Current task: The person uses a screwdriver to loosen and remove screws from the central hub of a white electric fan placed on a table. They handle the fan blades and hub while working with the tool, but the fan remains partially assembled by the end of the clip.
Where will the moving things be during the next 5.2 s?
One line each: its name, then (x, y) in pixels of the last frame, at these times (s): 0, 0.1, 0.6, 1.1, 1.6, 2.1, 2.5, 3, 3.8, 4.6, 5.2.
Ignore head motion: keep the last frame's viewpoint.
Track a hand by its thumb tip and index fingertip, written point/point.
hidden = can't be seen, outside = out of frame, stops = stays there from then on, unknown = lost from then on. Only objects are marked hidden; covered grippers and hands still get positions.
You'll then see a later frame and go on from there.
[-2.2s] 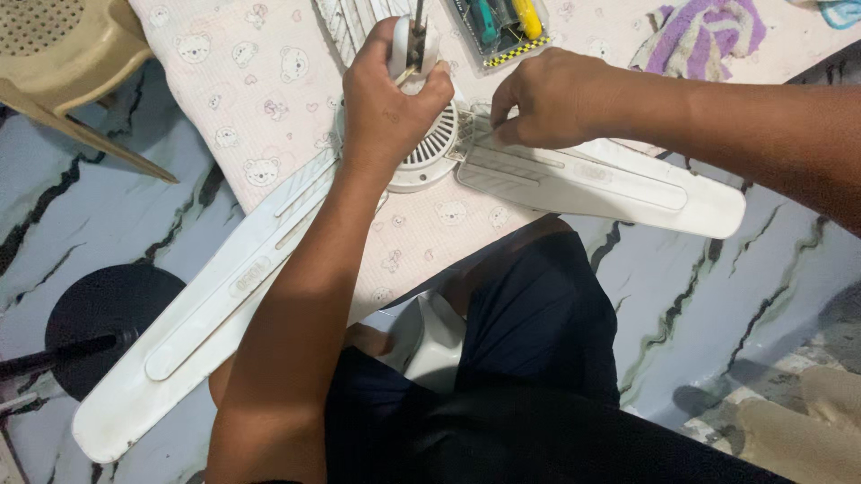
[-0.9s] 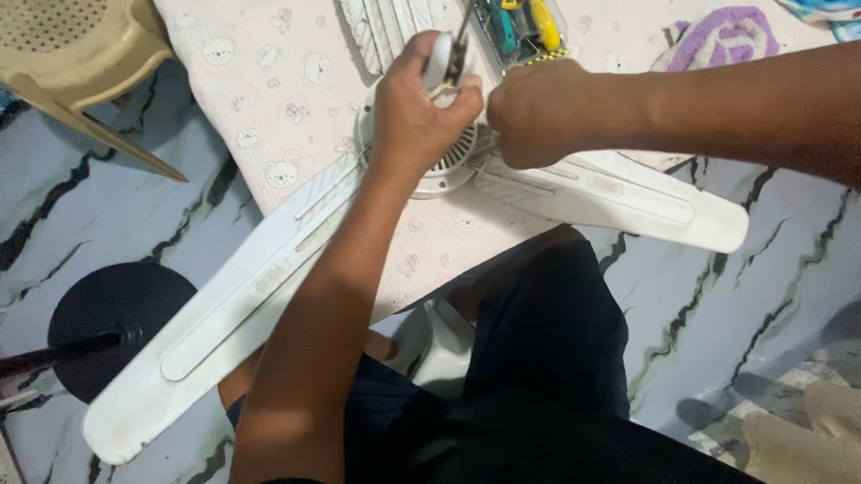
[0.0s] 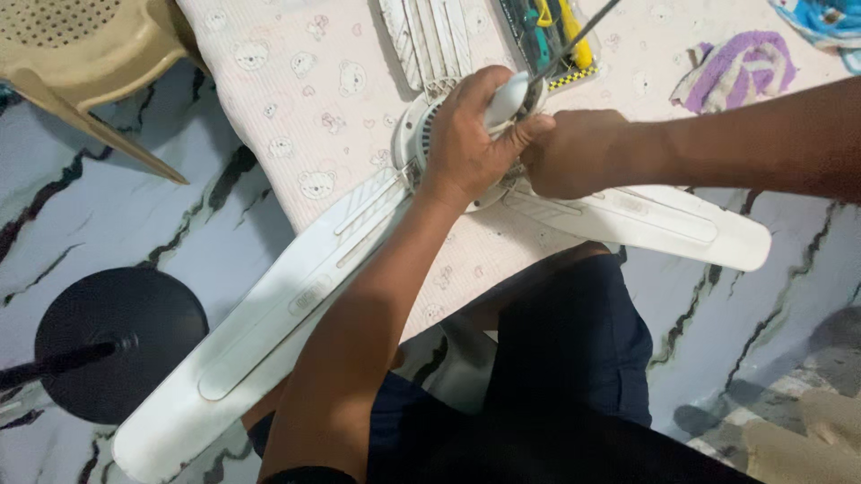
white three-blade ceiling fan: (455, 148) (453, 149) (450, 146) (454, 147) (456, 134) (457, 135) (459, 141) (463, 138) (466, 135) (474, 141) (467, 146)
left hand: (550, 126)/(514, 81) (547, 124)/(513, 82) (544, 127)/(510, 83) (548, 133)/(518, 86) (548, 95)/(516, 64) (546, 92)/(511, 50) (541, 101)/(507, 66) (528, 79)/(487, 32) (497, 85)/(491, 33) (500, 132)/(495, 85) (496, 124)/(493, 77)
right hand: (543, 165)/(549, 172) (546, 171)/(546, 176) (550, 178)/(545, 177) (554, 180)/(535, 174) (560, 169)/(565, 160) (556, 145)/(566, 144) (557, 161)/(564, 154) (537, 158)/(538, 147) (528, 137)/(532, 128) (528, 160)/(546, 125) (545, 139)/(561, 98)

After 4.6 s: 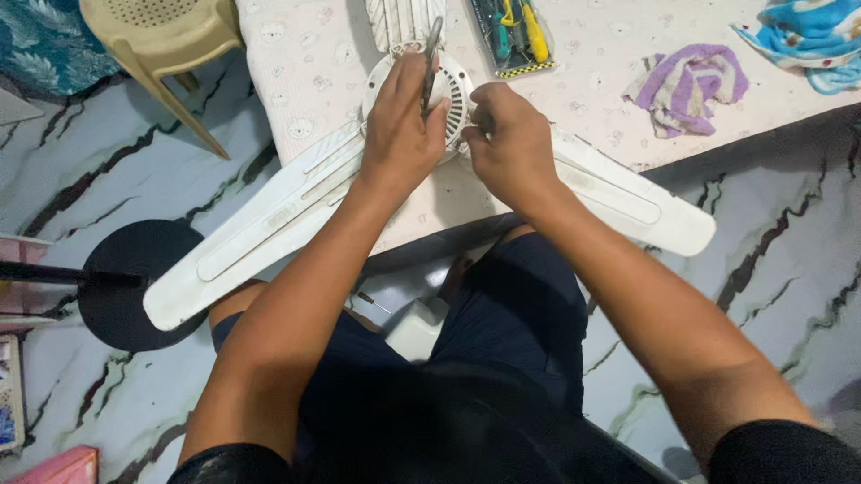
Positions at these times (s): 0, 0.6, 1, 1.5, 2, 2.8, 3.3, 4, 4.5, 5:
white three-blade ceiling fan: (418, 108) (412, 115) (415, 114) (416, 115) (423, 122) (415, 120) (415, 125) (422, 110) stops
dark green-handled screwdriver: (479, 118) (482, 128) (487, 127) (486, 128) (495, 126) (480, 108) stops
left hand: (443, 104)/(431, 63) (441, 99)/(430, 56) (441, 99)/(429, 56) (442, 93)/(430, 50) (440, 87)/(433, 45) (435, 85)/(425, 46) (436, 81)/(424, 41) (427, 82)/(376, 55) (457, 140)/(461, 128) (446, 134)/(457, 125)
right hand: (470, 131)/(478, 99) (488, 117)/(492, 79) (496, 102)/(505, 71) (486, 108)/(508, 103) (495, 116)/(510, 107) (477, 108)/(486, 83) (483, 105)/(491, 76) (486, 84)/(490, 64) (494, 89)/(494, 50) (486, 90)/(506, 63)

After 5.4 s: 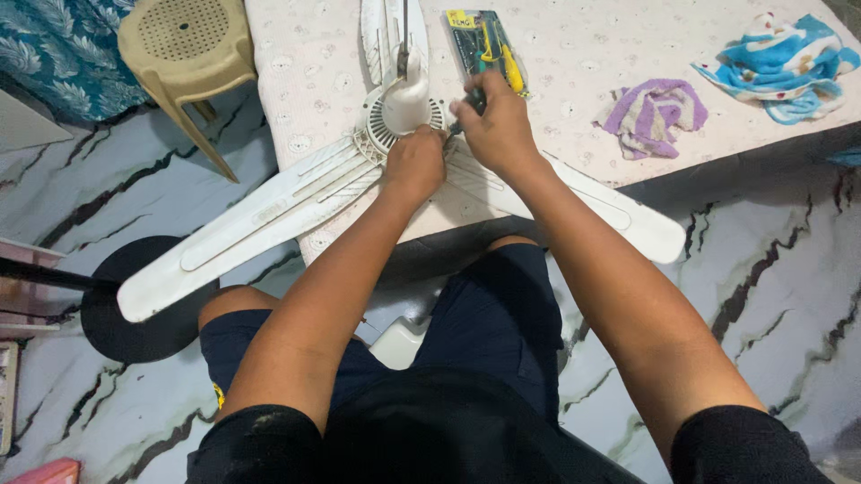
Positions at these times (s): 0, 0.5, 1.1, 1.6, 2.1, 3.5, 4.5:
dark green-handled screwdriver: (464, 118) (462, 126) (482, 117) (483, 130) (492, 123) (464, 109) hidden
left hand: (433, 152)/(445, 141) (432, 156)/(441, 150) (440, 163)/(446, 154) (447, 163)/(438, 164) (439, 152)/(443, 153) (424, 111)/(386, 89) (435, 109)/(401, 75)
right hand: (455, 110)/(470, 90) (467, 114)/(475, 88) (499, 93)/(506, 84) (508, 108)/(508, 104) (513, 102)/(520, 98) (473, 99)/(474, 87) (472, 118)/(471, 120)

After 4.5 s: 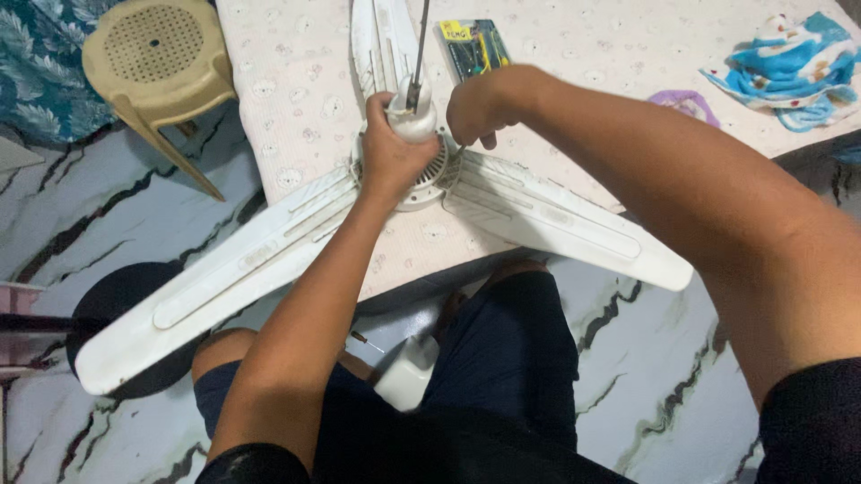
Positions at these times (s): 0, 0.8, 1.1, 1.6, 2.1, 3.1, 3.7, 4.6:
white three-blade ceiling fan: (409, 159) (408, 164) (411, 161) (410, 160) (428, 133) (406, 52) (416, 74) (416, 82)
dark green-handled screwdriver: hidden (472, 139) (474, 145) (487, 141) (495, 166) (537, 94) stops
left hand: (435, 132)/(396, 96) (433, 139)/(395, 99) (433, 138)/(396, 97) (433, 141)/(391, 98) (469, 126)/(440, 64) (475, 67)/outside (482, 77)/(446, 5) (485, 91)/(447, 15)
right hand: (474, 139)/(472, 140) (489, 131)/(480, 137) (491, 137)/(478, 141) (500, 143)/(494, 135) (512, 181)/(492, 152) (543, 116)/(539, 86) (545, 113)/(534, 89) (552, 107)/(540, 95)

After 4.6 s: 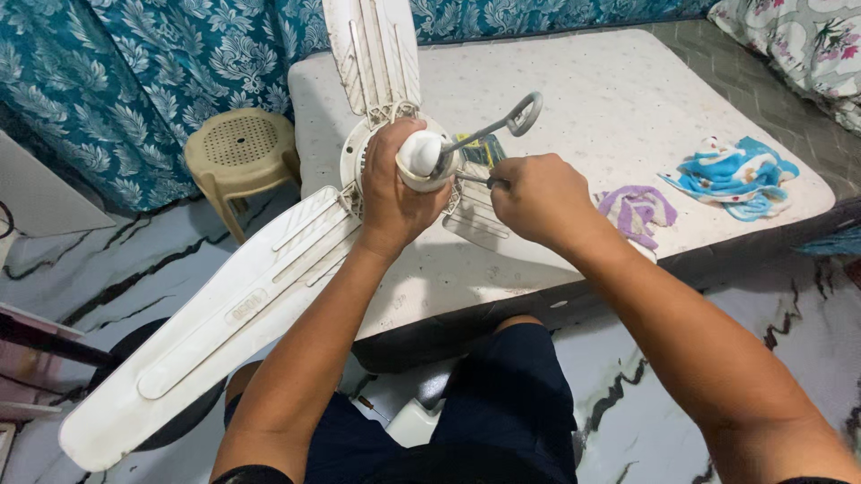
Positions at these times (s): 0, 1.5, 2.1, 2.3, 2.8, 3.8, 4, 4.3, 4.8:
white three-blade ceiling fan: (398, 165) (382, 223) (384, 221) (383, 221) (382, 219) (380, 223) stops
left hand: (449, 175)/(418, 126) (414, 206)/(385, 175) (413, 214)/(393, 186) (416, 218)/(395, 188) (416, 222)/(399, 193) stops
right hand: (500, 189)/(493, 181) (440, 210)/(445, 209) (436, 219)/(440, 219) (436, 221)/(440, 220) (438, 229)/(445, 229) (440, 234)/(449, 234) (444, 236)/(451, 236) (449, 236)/(454, 236) (444, 242)/(450, 243)

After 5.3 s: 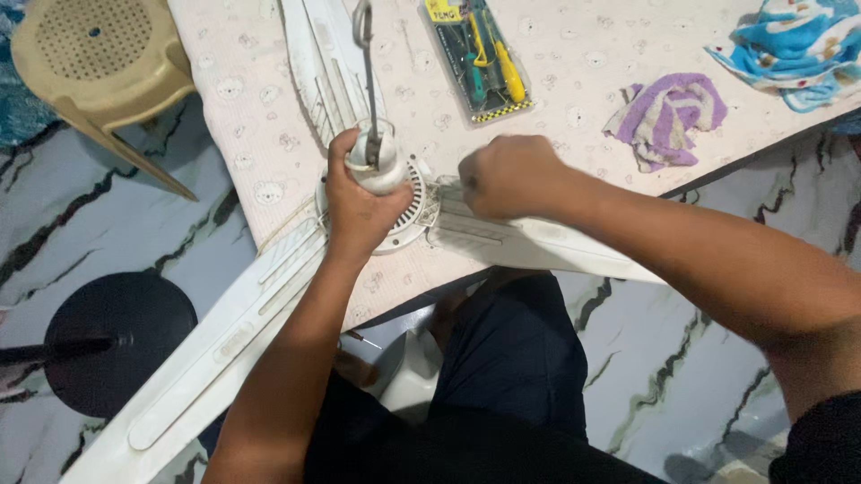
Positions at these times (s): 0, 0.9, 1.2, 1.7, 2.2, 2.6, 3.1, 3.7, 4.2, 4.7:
white three-blade ceiling fan: (375, 199) (380, 192) (379, 190) (377, 194) (377, 194) (379, 195) (379, 178) stops
dark green-handled screwdriver: (465, 183) (464, 161) stops
plastic screwdriver set pack: (478, 56) (478, 56) (488, 51) (452, 57) (446, 81) (445, 88) (467, 51) (475, 46) (509, 47) (517, 52)
left hand: (408, 178)/(369, 133) (414, 189)/(358, 129) (409, 190)/(350, 133) (407, 190)/(349, 136) (406, 192)/(350, 136) (409, 194)/(344, 130) (464, 240)/(455, 225) (460, 120)/(451, 90) (489, 130)/(485, 108) (502, 135)/(521, 121)
right hand: (478, 188)/(479, 182) (470, 147)/(467, 128) (495, 103)/(502, 92) (477, 110)/(515, 44) (480, 105)/(501, 75) (493, 119)/(513, 89) (501, 87)/(516, 62) (489, 123)/(515, 109) (494, 149)/(508, 117) (507, 126)/(499, 116)

